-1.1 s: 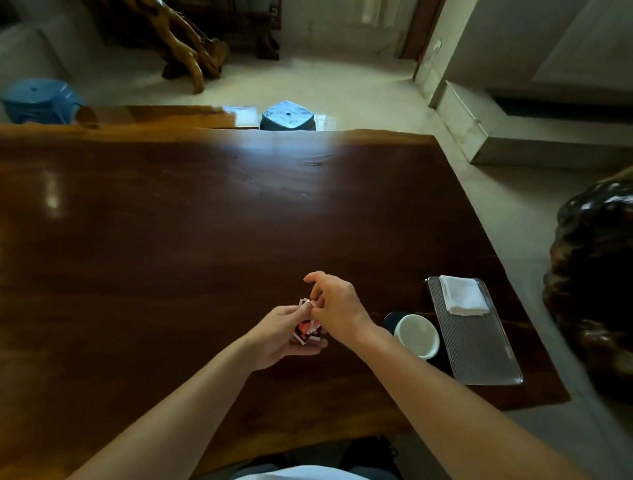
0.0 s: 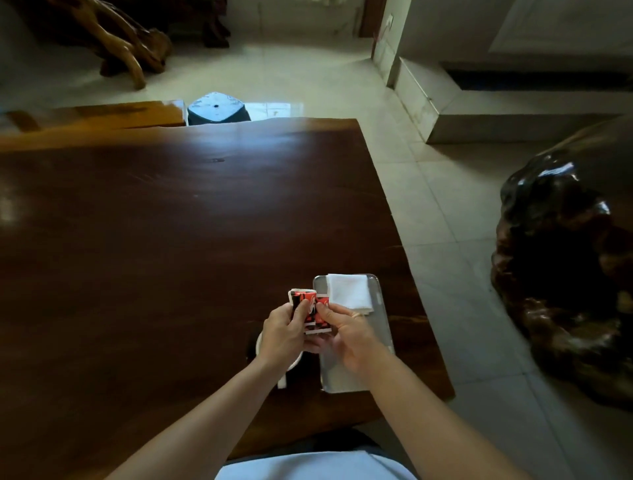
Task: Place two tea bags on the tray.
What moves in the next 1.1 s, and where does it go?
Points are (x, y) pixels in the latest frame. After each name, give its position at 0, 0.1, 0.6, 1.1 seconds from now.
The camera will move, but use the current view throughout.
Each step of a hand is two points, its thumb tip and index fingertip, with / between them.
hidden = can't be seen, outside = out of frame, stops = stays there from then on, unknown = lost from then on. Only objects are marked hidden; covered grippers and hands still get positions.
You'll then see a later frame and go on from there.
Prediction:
red and black tea bag: (302, 302) (327, 304) (342, 334) (339, 344)
red and black tea bag: (319, 314) (344, 316) (379, 331) (369, 341)
left hand: (309, 301)/(317, 314) (334, 300)/(340, 316) (343, 348)/(349, 353) (339, 354)/(343, 366)
right hand: (315, 308)/(305, 308) (341, 309)/(331, 308) (380, 345)/(382, 327) (372, 349)/(380, 351)

